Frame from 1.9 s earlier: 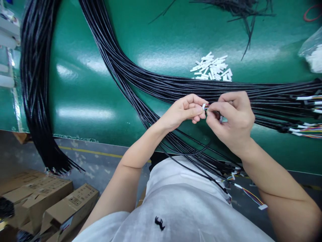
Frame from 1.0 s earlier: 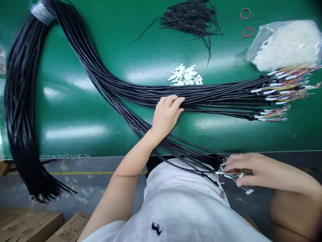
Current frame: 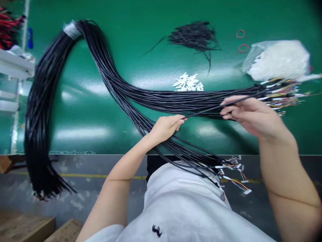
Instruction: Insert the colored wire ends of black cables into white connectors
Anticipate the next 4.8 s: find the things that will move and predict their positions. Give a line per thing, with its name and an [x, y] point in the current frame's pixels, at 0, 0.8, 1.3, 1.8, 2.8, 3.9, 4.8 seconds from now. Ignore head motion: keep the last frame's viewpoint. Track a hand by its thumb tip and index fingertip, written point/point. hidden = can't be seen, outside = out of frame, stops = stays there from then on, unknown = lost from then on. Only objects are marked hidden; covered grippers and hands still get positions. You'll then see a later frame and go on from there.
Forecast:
black cable with colored wire ends: [241, 99] [211, 123] [236, 99] [206, 120] [197, 121] [201, 118] [207, 112]
small white connector: hidden hidden hidden hidden hidden [176, 86] [190, 108]
left hand: [184, 120]/[183, 125] [188, 139]/[189, 136] [208, 149]/[205, 144] [191, 151]/[191, 155] [184, 102]/[184, 102] [174, 90]/[174, 87] [192, 106]/[186, 108]
right hand: [230, 111]/[227, 102] [195, 116]/[202, 127] [244, 96]/[230, 104] unknown

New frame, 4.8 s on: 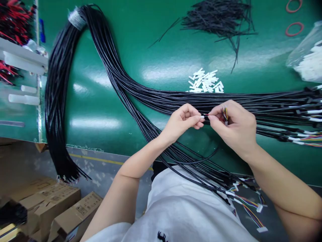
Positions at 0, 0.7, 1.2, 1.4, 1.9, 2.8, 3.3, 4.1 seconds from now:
black cable with colored wire ends: [225, 125] [220, 127] [220, 127] [220, 127] [219, 128] [215, 128] stops
small white connector: [202, 117] [197, 116] [198, 117] [199, 118] [199, 119] [197, 115] stops
left hand: [206, 116]/[198, 116] [202, 115]/[200, 116] [205, 117]/[201, 117] [206, 119]/[201, 118] [207, 122]/[201, 120] [202, 111]/[198, 116] [201, 110]/[197, 115] [200, 110]/[196, 115]
right hand: [211, 115]/[211, 120] [209, 117]/[206, 122] [210, 117]/[204, 122] [209, 117]/[205, 123] [208, 119]/[205, 124] [207, 110]/[213, 112] [213, 107]/[214, 110] [211, 107]/[214, 109]

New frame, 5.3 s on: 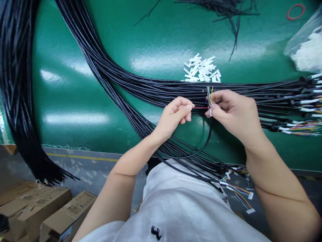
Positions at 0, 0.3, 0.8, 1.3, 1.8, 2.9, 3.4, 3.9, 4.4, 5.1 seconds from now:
black cable with colored wire ends: [211, 120] [213, 121] [213, 122] [212, 122] [212, 122] [214, 130] [218, 122] stops
small white connector: [192, 107] [195, 109] [192, 107] [191, 106] [192, 107] [198, 111] [196, 110] [197, 111] [198, 113] [193, 108]
left hand: [197, 103]/[192, 108] [200, 105]/[194, 109] [197, 104]/[192, 108] [196, 103]/[192, 107] [195, 103]/[192, 107] [204, 109]/[201, 111] [202, 108]/[199, 108] [202, 108]/[196, 109] [204, 113]/[196, 112] [200, 105]/[195, 106]
right hand: [211, 108]/[206, 104] [213, 110]/[213, 108] [210, 105]/[218, 101] [209, 103]/[217, 104] [207, 104]/[212, 105] [196, 118]/[205, 115] [205, 113]/[205, 117] [207, 112]/[204, 115] [204, 111]/[203, 116] [213, 99]/[216, 102]

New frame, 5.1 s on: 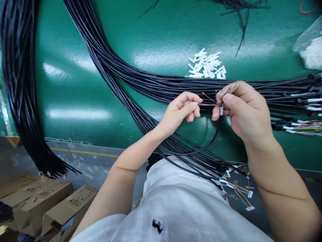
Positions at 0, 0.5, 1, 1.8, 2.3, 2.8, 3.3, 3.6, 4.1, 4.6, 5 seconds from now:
small white connector: [197, 104] [196, 103] [196, 103] [195, 103] [196, 103] [196, 103] [197, 104] [199, 104] [201, 107] [200, 107] [202, 109]
left hand: [204, 100]/[199, 102] [203, 100]/[198, 101] [201, 100]/[198, 101] [200, 100]/[196, 101] [201, 101]/[198, 102] [201, 101]/[198, 101] [203, 101]/[198, 102] [206, 101]/[198, 105] [209, 106]/[201, 105] [211, 108]/[200, 109] [211, 108]/[201, 111]
right hand: [218, 95]/[221, 99] [222, 92]/[220, 97] [221, 91]/[221, 95] [220, 96]/[224, 96] [219, 98]/[220, 100] [223, 101]/[220, 102] [218, 98]/[216, 101] [213, 102]/[216, 108] [207, 109]/[210, 111] [204, 116]/[206, 113] [208, 112]/[208, 114]

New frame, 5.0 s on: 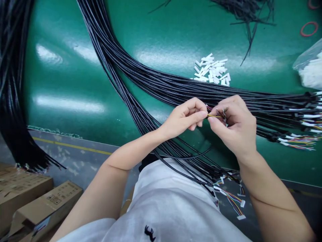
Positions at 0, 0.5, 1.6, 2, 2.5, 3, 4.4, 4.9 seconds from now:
right hand: [210, 117]/[211, 119] [215, 115]/[213, 119] [211, 113]/[210, 115] [212, 111]/[211, 113] [213, 110]/[211, 112] stops

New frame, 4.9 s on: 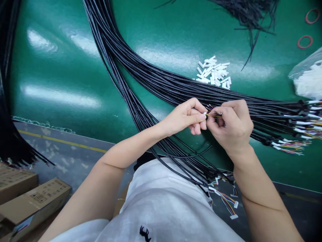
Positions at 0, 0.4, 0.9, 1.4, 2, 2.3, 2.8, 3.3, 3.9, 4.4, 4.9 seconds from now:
left hand: [218, 116]/[203, 112] [219, 116]/[203, 113] [219, 116]/[204, 112] [214, 109]/[206, 107] [214, 107]/[206, 108] [215, 107]/[206, 107] [215, 107]/[206, 107] [213, 107]/[205, 106] [216, 110]/[207, 110] [217, 112]/[206, 111] [217, 116]/[205, 111]
right hand: [215, 112]/[210, 115] [214, 114]/[209, 115] [213, 114]/[210, 116] [217, 110]/[220, 110] [219, 111]/[218, 114] [232, 102]/[233, 108] [225, 108]/[225, 113] [225, 109]/[227, 113] [216, 117]/[217, 120] [216, 117]/[212, 122] [217, 117]/[213, 121]

